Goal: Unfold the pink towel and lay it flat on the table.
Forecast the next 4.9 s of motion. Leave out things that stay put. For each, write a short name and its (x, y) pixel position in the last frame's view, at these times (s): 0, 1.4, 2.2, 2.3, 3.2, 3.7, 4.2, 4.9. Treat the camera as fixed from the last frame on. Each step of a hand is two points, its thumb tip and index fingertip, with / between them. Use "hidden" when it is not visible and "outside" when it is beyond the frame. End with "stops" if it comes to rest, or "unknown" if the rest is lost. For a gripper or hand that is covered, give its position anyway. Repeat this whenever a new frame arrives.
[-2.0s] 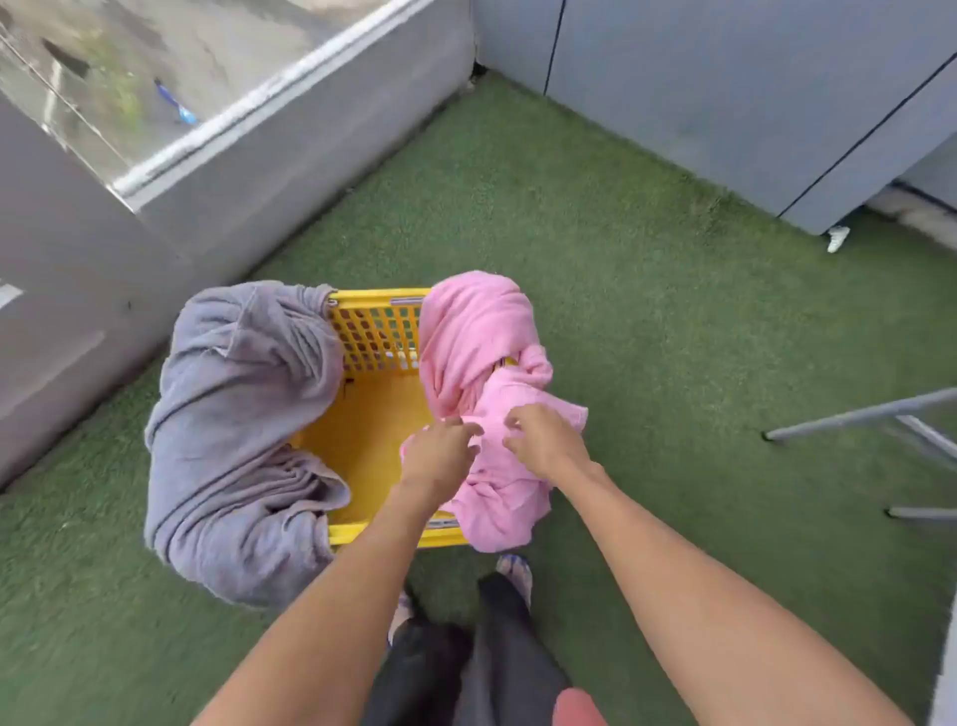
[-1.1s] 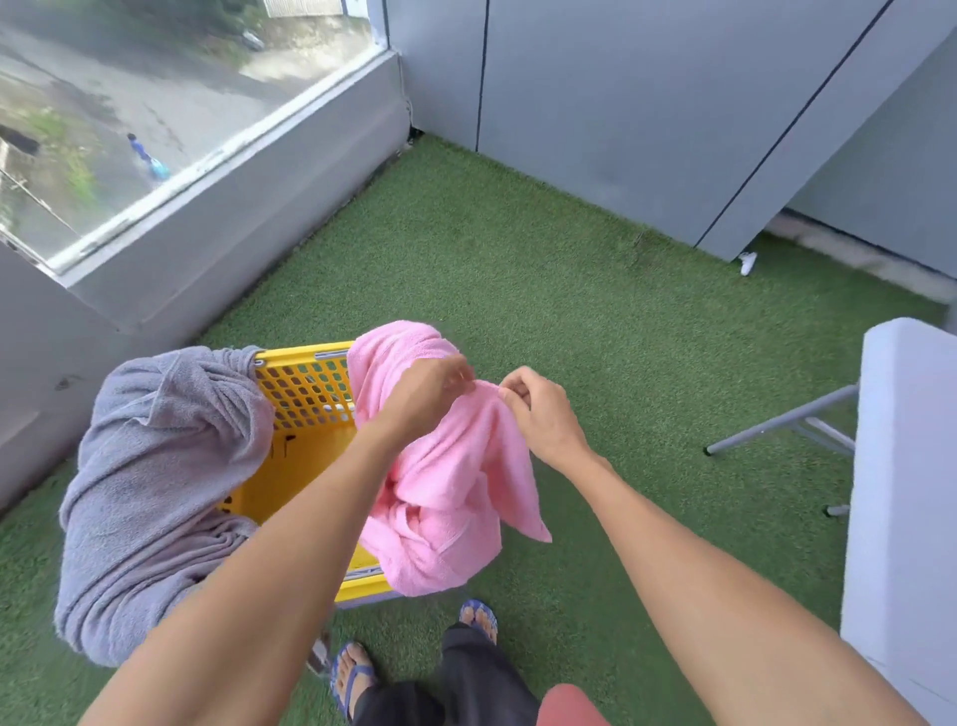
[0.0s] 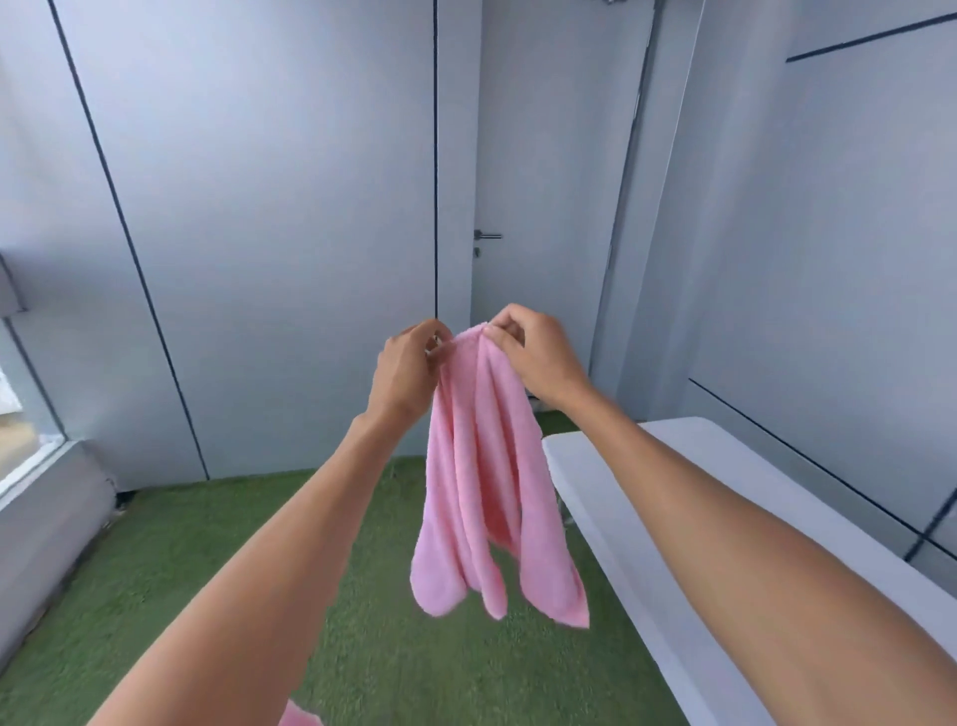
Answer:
pink towel: (486, 472) (520, 401) (514, 321) (518, 318) (501, 341) (501, 342) (519, 334) (498, 339)
left hand: (445, 347)/(447, 349) (512, 346)/(503, 353) (504, 303)/(503, 292) (508, 296)/(507, 287) (509, 271)/(512, 276) (501, 279)/(499, 289) (514, 301)/(501, 306) (515, 263)/(506, 271)
right hand: (490, 330)/(495, 343) (525, 315)/(524, 323) (524, 235)/(524, 244) (527, 232)/(527, 242) (517, 287)/(517, 287) (514, 272)/(508, 274) (523, 271)/(522, 273) (517, 283)/(512, 284)

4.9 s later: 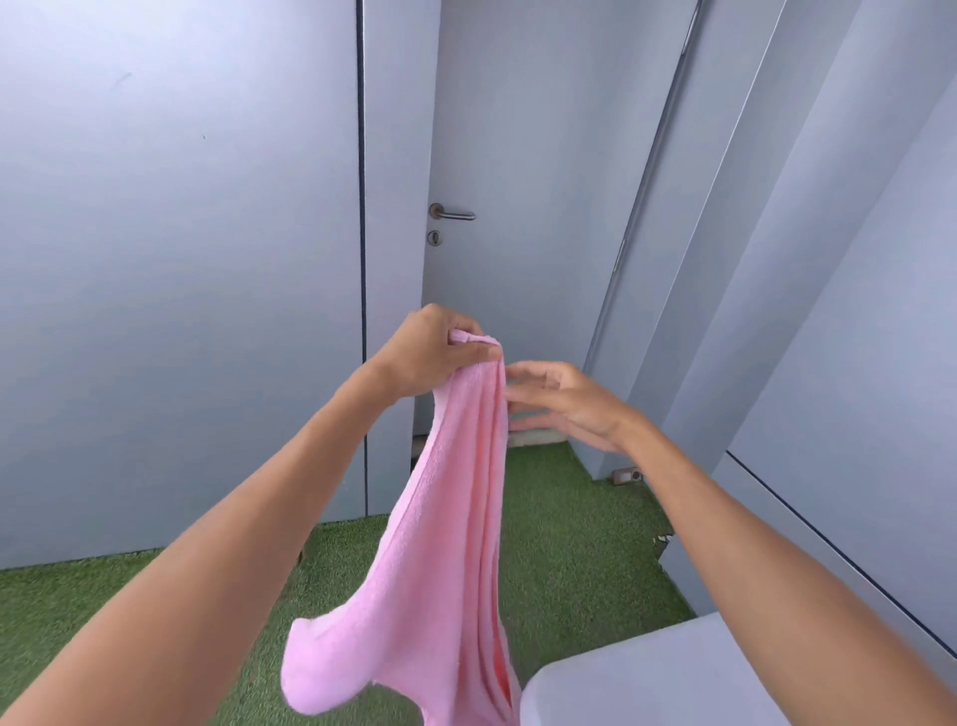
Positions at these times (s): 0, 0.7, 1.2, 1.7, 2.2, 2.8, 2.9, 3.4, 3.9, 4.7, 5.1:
pink towel: (441, 576) (469, 562) (455, 554) (447, 576) (459, 578) (430, 603) (432, 599) (417, 650) (492, 699) (634, 627) (635, 635)
left hand: (500, 347)/(475, 360) (482, 396)/(444, 417) (432, 426)/(378, 446) (466, 381)/(425, 408) (435, 417)/(405, 444) (416, 459)/(376, 476) (398, 452)/(354, 474) (445, 487)/(401, 501) (502, 597)/(483, 623) (554, 670)/(552, 656) (553, 683)/(550, 683)
right hand: (501, 398)/(488, 387) (497, 363)/(488, 342) (571, 350)/(568, 351) (519, 374)/(508, 364) (570, 369)/(577, 367) (552, 395)/(556, 397) (577, 397)/(579, 397) (498, 502)/(500, 495) (686, 625)/(685, 618) (829, 608)/(815, 607) (831, 603)/(826, 610)

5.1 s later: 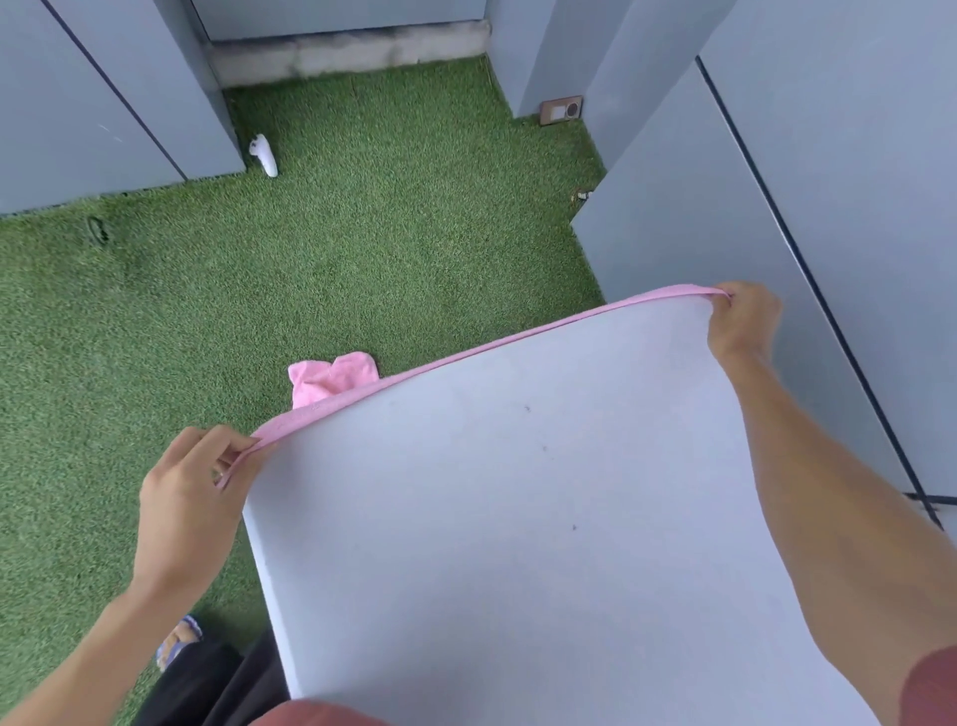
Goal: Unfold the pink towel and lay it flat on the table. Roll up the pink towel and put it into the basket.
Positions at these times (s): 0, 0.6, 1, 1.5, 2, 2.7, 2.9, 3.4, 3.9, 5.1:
pink towel: (426, 367) (492, 404) (516, 473) (569, 616) outside outside outside outside outside outside
left hand: (261, 455)/(255, 455) (271, 555)/(266, 564) (296, 684)/(294, 698) outside outside outside outside outside outside outside
right hand: (727, 300)/(716, 307) (782, 405)/(764, 396) (826, 504)/(809, 478) (888, 640)/(870, 609) outside outside outside outside outside outside

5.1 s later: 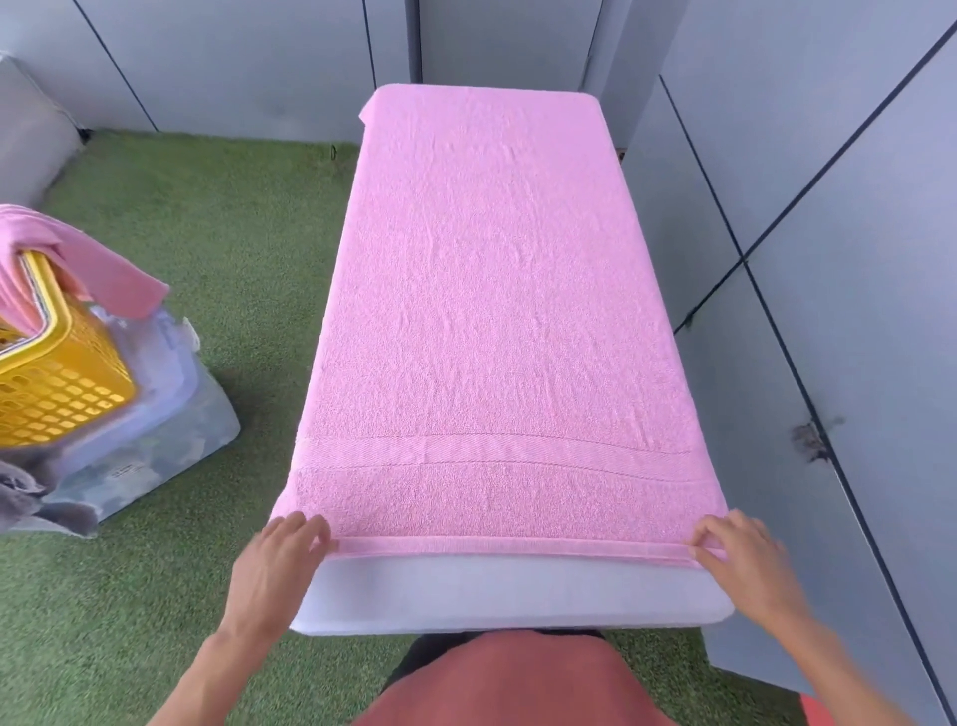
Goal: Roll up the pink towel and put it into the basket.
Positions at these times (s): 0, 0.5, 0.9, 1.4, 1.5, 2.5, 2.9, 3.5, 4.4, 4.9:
left hand: (332, 562)/(322, 555) (311, 584)/(314, 543) (293, 578)/(313, 532) (291, 588)/(308, 570) (304, 558)/(314, 556) (285, 564)/(306, 541) (296, 546)/(299, 544) (285, 576)/(306, 548) (296, 540)/(310, 538) (297, 593)/(320, 539)
right hand: (693, 554)/(698, 554) (713, 578)/(695, 549) (716, 577)/(706, 546) (728, 577)/(711, 562) (720, 562)/(703, 559) (722, 551)/(705, 538) (710, 540)/(712, 533) (719, 562)/(701, 543) (716, 556)/(705, 550) (705, 570)/(703, 542)

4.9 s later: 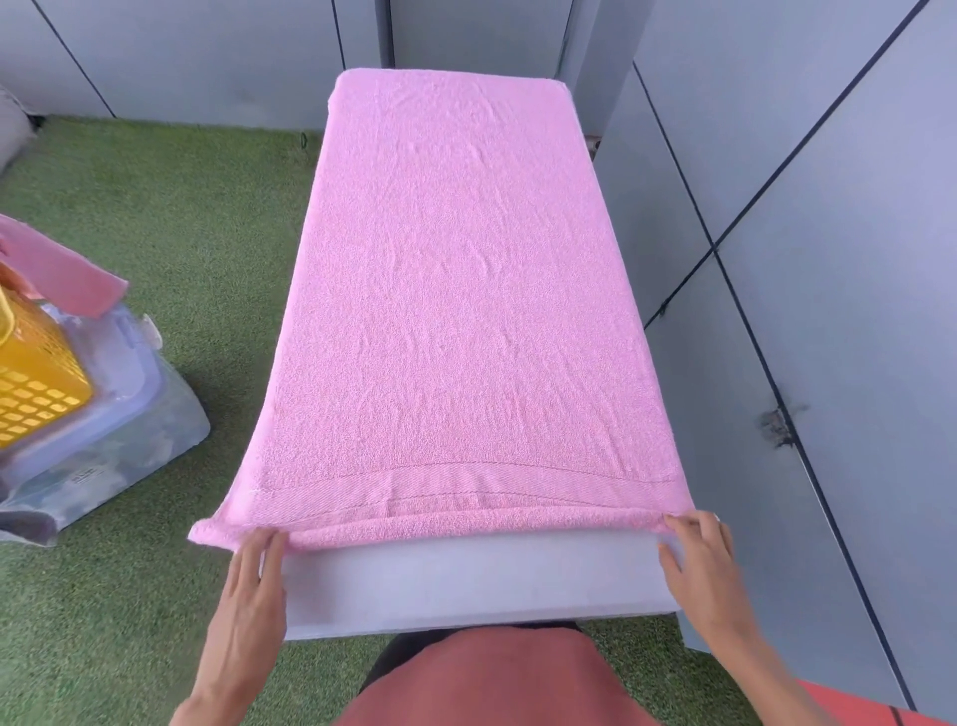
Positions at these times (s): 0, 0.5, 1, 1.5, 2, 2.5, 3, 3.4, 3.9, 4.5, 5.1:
left hand: (255, 600)/(279, 542) (272, 540)/(266, 522) (286, 559)/(281, 518) (273, 526)/(289, 502) (275, 550)/(284, 511) (269, 517)/(286, 503) (280, 542)/(284, 500) (261, 512)/(284, 495) (282, 508)/(286, 484) (276, 494)/(282, 482) (281, 495)/(295, 490)
right hand: (670, 559)/(668, 531) (679, 524)/(664, 516) (658, 542)/(665, 511) (682, 524)/(667, 522) (668, 530)/(667, 500) (683, 519)/(667, 513) (660, 524)/(663, 490) (676, 511)/(669, 501) (673, 503)/(662, 483) (675, 487)/(665, 468) (681, 509)/(666, 490)

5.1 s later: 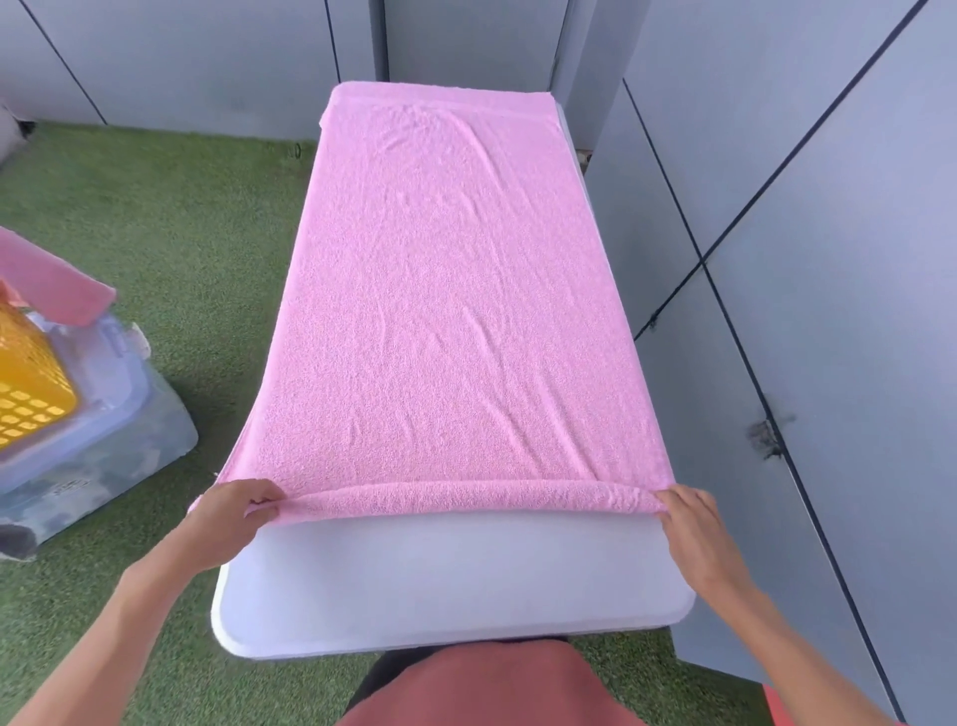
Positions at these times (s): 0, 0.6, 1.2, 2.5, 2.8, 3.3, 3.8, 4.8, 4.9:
left hand: (270, 509)/(285, 504) (271, 512)/(285, 482) (266, 516)/(277, 496) (250, 519)/(274, 493) (258, 489)/(274, 470) (252, 531)/(266, 498) (257, 522)/(273, 505) (259, 503)/(264, 497) (269, 506)/(269, 497)
right hand: (673, 521)/(657, 502) (665, 502)/(647, 485) (642, 515)/(644, 498) (666, 493)/(639, 481) (664, 481)/(639, 457) (648, 501)/(637, 479) (643, 505)/(624, 485) (634, 488)/(634, 485) (616, 499)/(626, 485)

